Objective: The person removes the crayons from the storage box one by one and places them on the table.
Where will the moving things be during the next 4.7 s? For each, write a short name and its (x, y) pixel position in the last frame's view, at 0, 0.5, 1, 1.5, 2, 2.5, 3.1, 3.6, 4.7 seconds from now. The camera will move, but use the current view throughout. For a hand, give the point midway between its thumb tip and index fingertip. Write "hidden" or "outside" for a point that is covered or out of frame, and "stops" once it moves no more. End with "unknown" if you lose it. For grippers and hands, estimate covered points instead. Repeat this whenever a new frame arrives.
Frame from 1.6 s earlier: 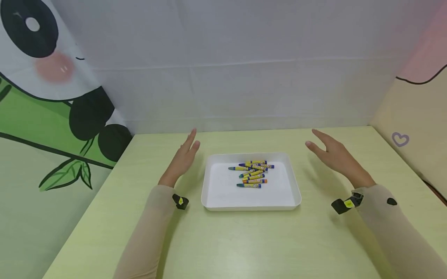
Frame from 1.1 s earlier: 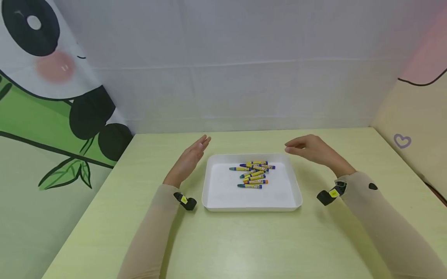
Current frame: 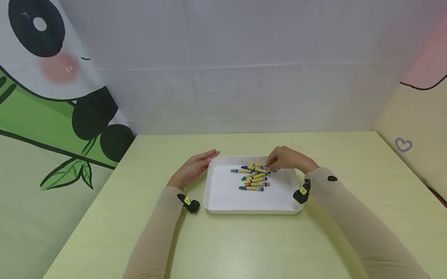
yellow crayon: (261, 170) (258, 175) (258, 175) (258, 176) (260, 173) (265, 170) (272, 163) (289, 157) (306, 167)
right hand: (260, 169) (259, 176) (258, 177) (258, 178) (260, 176) (265, 172) (274, 167) (289, 164) (304, 173)

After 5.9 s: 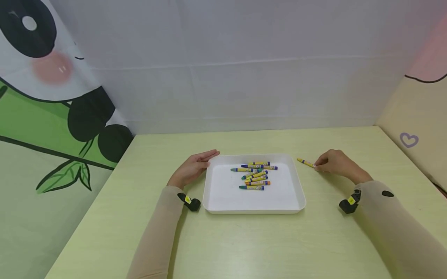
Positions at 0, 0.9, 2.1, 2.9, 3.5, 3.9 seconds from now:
right hand: (307, 168) (308, 167) (287, 154) (265, 157) (257, 163) (254, 166)

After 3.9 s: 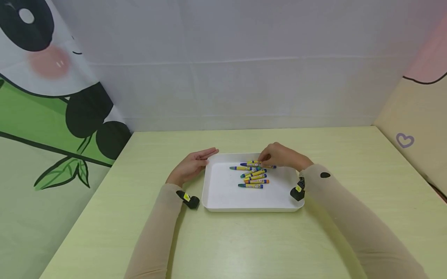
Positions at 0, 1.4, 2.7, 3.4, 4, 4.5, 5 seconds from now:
dark blue crayon: (251, 164) (252, 165) (265, 153) (282, 150) (298, 155) (308, 160) (311, 164)
right hand: (253, 164) (254, 166) (268, 155) (286, 154) (301, 159) (310, 164) (313, 168)

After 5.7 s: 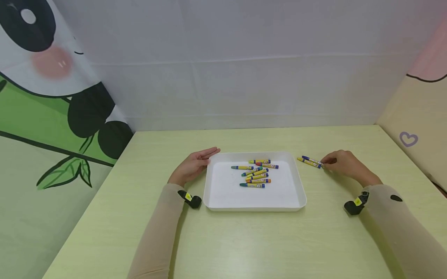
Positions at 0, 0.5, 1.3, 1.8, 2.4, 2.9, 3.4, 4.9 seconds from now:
red crayon: (267, 165) (267, 165) (267, 165) (267, 165) (267, 165) (267, 165) (266, 165) (274, 157)
right hand: (315, 165) (316, 165) (301, 153) (281, 152) (268, 160) (267, 164) (266, 168) (275, 159)

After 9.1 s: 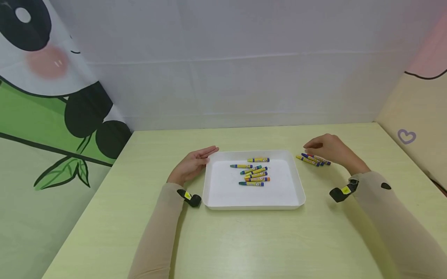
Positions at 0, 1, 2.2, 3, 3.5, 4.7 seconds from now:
gray-blue crayon: (241, 166) (241, 166) (241, 166) (241, 171) (241, 169) (271, 156)
right hand: (298, 149) (261, 155) (241, 167) (242, 170) (243, 170) (273, 157)

